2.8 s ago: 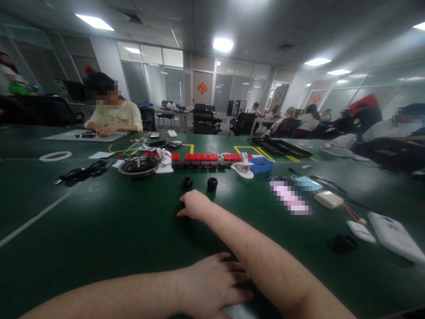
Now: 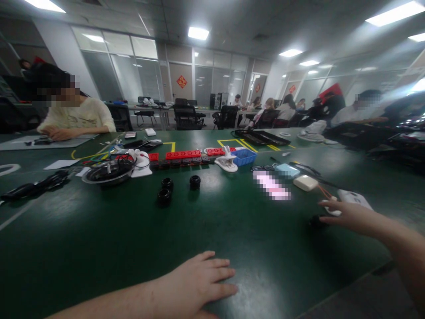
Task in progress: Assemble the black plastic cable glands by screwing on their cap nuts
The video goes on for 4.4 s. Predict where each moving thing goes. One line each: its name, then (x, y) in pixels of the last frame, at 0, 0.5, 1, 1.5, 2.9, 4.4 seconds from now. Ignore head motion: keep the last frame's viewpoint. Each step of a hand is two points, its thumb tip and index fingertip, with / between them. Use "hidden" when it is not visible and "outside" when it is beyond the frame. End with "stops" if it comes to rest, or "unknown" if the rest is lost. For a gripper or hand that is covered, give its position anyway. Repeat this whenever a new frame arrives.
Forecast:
black plastic cable gland: (318, 222) (300, 227) (282, 232) (266, 237) (193, 191) (195, 193)
left hand: outside/(244, 293) outside/(244, 291) outside/(244, 292) outside/(245, 292) (216, 316)/(238, 291) (219, 301)/(238, 289)

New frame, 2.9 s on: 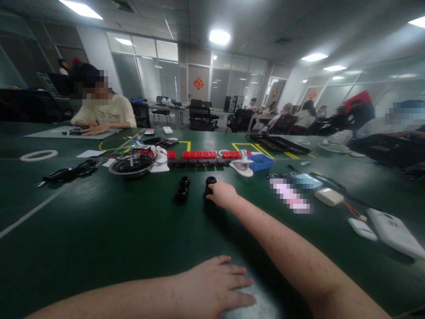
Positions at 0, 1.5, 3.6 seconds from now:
left hand: outside/(258, 304) (238, 310)/(257, 301) (193, 182)/(192, 178)
right hand: (209, 196)/(211, 192) (208, 198)/(212, 192) (220, 184)/(220, 183)

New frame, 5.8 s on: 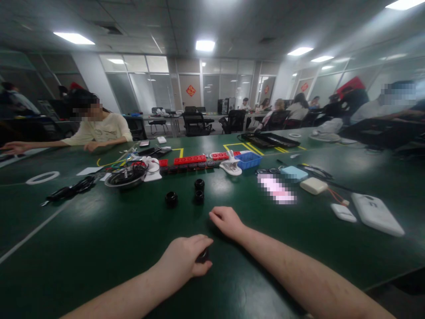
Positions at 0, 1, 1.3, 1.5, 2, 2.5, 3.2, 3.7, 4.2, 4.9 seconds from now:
black plastic cable gland: (203, 254) (203, 233) (201, 234) (202, 235) (202, 235) (201, 234) (201, 235) (198, 232) stops
left hand: (207, 263)/(214, 243) (209, 261)/(204, 215) (206, 251)/(202, 233) (207, 256)/(203, 233) (208, 252)/(201, 234) (206, 245)/(201, 235) (206, 243)/(202, 235) (203, 241)/(200, 236) (205, 243)/(199, 235) (206, 245)/(201, 233)
right hand: (211, 213)/(215, 222) (201, 229)/(205, 215) (196, 238)/(198, 225) (196, 239)/(199, 227) (197, 238)/(198, 227) (198, 235)/(195, 228) (195, 240)/(196, 229) (190, 254)/(195, 247) (201, 240)/(199, 235) (202, 225)/(201, 221)

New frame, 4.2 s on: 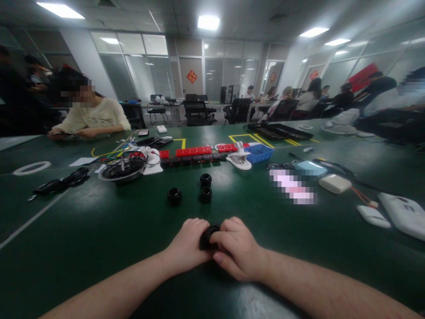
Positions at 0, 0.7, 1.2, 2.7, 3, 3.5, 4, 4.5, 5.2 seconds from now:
left hand: (216, 251)/(208, 242) (217, 254)/(210, 238) (217, 253)/(211, 239) (210, 245)/(208, 240) (209, 243)/(208, 240) (212, 246)/(209, 239) (219, 252)/(208, 239) stops
right hand: (216, 257)/(211, 246) (215, 236)/(211, 227) (208, 248)/(209, 227) (203, 274)/(200, 261) (207, 274)/(201, 262) (212, 263)/(213, 261) (217, 241)/(225, 242) (213, 236)/(220, 234) (208, 242)/(216, 234)

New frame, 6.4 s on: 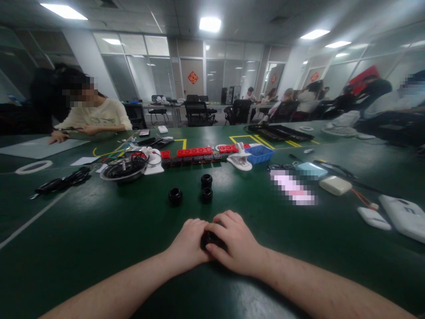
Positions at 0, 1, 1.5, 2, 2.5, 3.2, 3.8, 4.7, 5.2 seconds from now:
right hand: (209, 247)/(206, 232) (211, 247)/(208, 232) (211, 248)/(208, 230) (212, 248)/(208, 232) (208, 250)/(206, 230) (198, 278)/(204, 255) (208, 272)/(213, 263) (216, 238)/(218, 235) (214, 236)/(216, 230)

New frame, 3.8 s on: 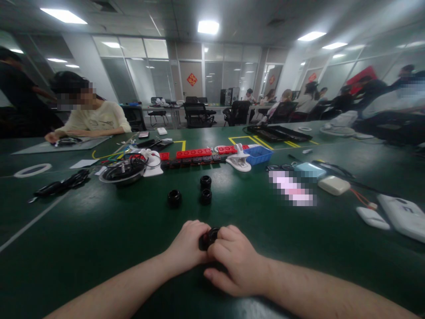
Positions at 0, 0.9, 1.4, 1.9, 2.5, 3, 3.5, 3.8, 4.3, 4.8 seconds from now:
right hand: (207, 274)/(213, 264) (215, 239)/(217, 236) (213, 238)/(215, 231) (209, 243)/(210, 230) (206, 251)/(207, 231) (199, 262)/(205, 236) (202, 259)/(203, 236) (204, 258)/(204, 241) (211, 243)/(208, 234) (211, 243)/(208, 236)

